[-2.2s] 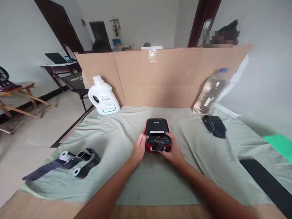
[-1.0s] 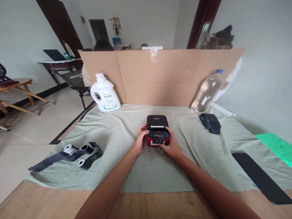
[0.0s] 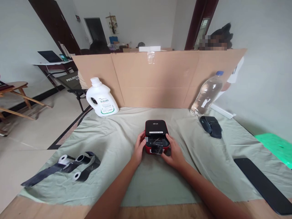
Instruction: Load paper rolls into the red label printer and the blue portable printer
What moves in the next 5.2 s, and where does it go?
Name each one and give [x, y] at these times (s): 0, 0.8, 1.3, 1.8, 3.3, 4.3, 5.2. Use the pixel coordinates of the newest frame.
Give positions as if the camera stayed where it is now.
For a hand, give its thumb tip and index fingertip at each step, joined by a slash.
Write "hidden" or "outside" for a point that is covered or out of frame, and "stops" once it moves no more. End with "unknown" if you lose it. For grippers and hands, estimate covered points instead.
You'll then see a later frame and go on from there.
red and black label printer: [156, 137] [157, 136] [156, 135] [156, 128] [156, 133] [157, 130] [156, 135]
black paper roll with white end: hidden [155, 130] [151, 129] [95, 127] [96, 137] stops
black paper roll with white end: [79, 176] [79, 176] [79, 176] [79, 176] [149, 128] [156, 133] hidden
left hand: [145, 138]/[146, 132] [145, 138]/[146, 132] [146, 139]/[146, 132] [145, 137]/[146, 132] [146, 144]/[140, 135] [160, 150]/[165, 147] [158, 151]/[164, 148]
right hand: [162, 151]/[166, 134] [157, 133]/[154, 134] [152, 129]/[150, 129] [92, 124]/[95, 124] [151, 127]/[154, 126] [165, 115]/[165, 113] [166, 132]/[165, 125]

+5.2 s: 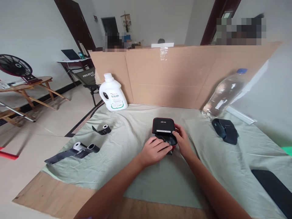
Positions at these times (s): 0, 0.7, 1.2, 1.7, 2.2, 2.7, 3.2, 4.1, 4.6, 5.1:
red and black label printer: [164, 133] [164, 135] [165, 135] [163, 135] [164, 135] [164, 135] [164, 134] [165, 135] [156, 131] [114, 115]
black paper roll with white end: [106, 129] [106, 129] [106, 129] [106, 129] [106, 130] [106, 131] [105, 154] stops
left hand: [165, 149]/[171, 147] [157, 139]/[166, 137] [158, 136]/[167, 134] [154, 134]/[157, 126] [113, 126]/[110, 121] [109, 131]/[107, 128] [105, 153]/[103, 150] [155, 132]/[154, 123] [144, 134]/[146, 128] [105, 113]/[108, 114]
right hand: [174, 131]/[173, 124] [175, 125]/[173, 124] [176, 124]/[172, 124] [175, 131]/[173, 124] [173, 130]/[173, 124] [174, 130]/[173, 124] [174, 130]/[173, 125] [173, 131]/[173, 125] [159, 145]/[161, 130] unknown

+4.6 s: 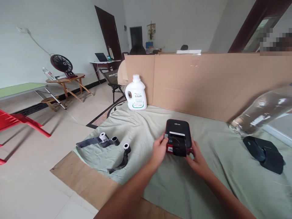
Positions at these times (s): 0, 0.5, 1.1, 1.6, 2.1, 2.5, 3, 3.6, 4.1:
red and black label printer: [178, 137] [135, 114] stops
dark blue portable printer: [263, 153] [263, 153] [263, 153] [260, 153] [217, 147] [189, 143] [185, 146] stops
left hand: [167, 138]/[168, 133] [130, 111]/[131, 112] [144, 125]/[148, 121] [184, 184]/[189, 169] [186, 185]/[189, 169] [186, 186]/[188, 170] [174, 144]/[177, 143] [179, 140]/[179, 140] [179, 137]/[181, 136]

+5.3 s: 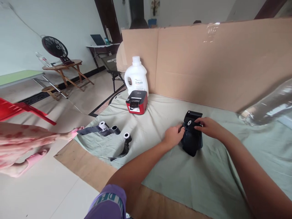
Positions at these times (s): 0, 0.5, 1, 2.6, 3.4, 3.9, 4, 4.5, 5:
black paper roll with white end: [128, 137] [128, 137] [128, 137] [194, 124] [192, 127] [195, 131] [195, 131] hidden hidden
black paper roll with white end: [192, 124] [173, 118] [142, 114] [133, 120] stops
right hand: [195, 126]/[193, 124] [172, 108]/[172, 113] [139, 115]/[142, 116] [193, 126]/[188, 116] [192, 129]/[187, 125] [200, 118]/[196, 114] [200, 122]/[195, 118] [198, 129]/[193, 124] [197, 132]/[191, 123]

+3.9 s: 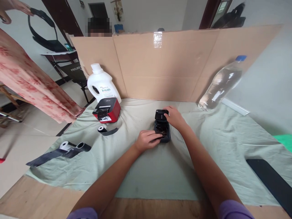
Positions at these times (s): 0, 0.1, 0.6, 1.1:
left hand: [160, 138]/[162, 137] [160, 140]/[161, 138] [159, 141]/[162, 132] [157, 126]/[155, 121]
right hand: [166, 114]/[162, 110] [166, 117]/[162, 115] [166, 124]/[162, 120] [165, 127]/[161, 120]

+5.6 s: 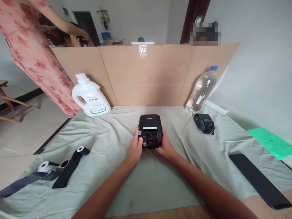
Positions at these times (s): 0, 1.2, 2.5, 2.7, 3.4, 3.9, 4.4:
red and black label printer: [150, 131] [150, 131] [147, 129] [147, 130] [142, 130] stops
black paper roll with white end: hidden hidden [151, 123] [142, 118] [91, 124] [88, 134] [93, 135]
thin black roll with hollow core: [65, 165] [65, 165] [65, 165] [65, 165] [65, 165] [65, 165] [59, 157]
left hand: [141, 136]/[138, 125] [138, 137]/[140, 134] [138, 138]/[140, 133] stops
right hand: [151, 144]/[159, 124] [152, 143]/[160, 123] [148, 125]/[149, 121] [135, 118]/[138, 115] [87, 126]/[89, 122] [85, 137]/[87, 128] [55, 159]/[58, 156]

